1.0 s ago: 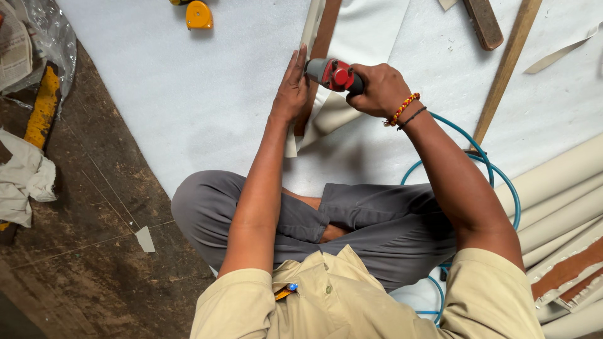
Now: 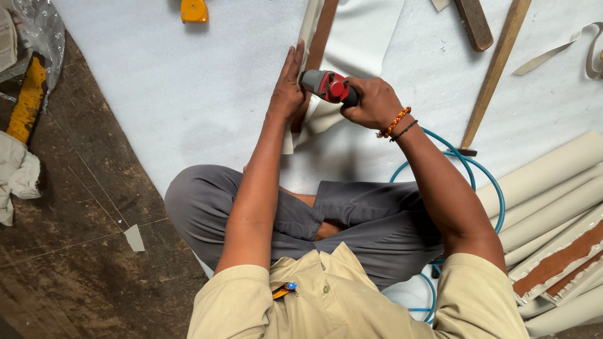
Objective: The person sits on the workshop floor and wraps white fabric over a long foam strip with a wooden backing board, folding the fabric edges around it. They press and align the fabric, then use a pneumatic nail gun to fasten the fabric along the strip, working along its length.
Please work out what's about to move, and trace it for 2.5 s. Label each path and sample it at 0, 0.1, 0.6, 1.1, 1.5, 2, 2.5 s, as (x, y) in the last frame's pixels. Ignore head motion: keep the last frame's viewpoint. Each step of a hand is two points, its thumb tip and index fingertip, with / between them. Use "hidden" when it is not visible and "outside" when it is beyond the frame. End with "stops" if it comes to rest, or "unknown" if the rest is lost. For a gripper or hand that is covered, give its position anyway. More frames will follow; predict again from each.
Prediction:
gray and red pneumatic nail gun: (334, 89) (333, 88) (403, 57) (430, 80) stops
blue air hose: (466, 160) (467, 160) (482, 176) (485, 172) stops
left hand: (301, 80)/(306, 39) (300, 82)/(305, 38) (310, 75)/(302, 38) (316, 66)/(306, 28) (275, 57)/(293, 40) (288, 80)/(290, 63) (301, 84)/(295, 63)
right hand: (347, 107)/(344, 92) (346, 108)/(344, 93) (408, 83)/(416, 63) (312, 117)/(316, 74) (290, 120)/(300, 62) (290, 115)/(304, 71) (294, 94)/(295, 97)

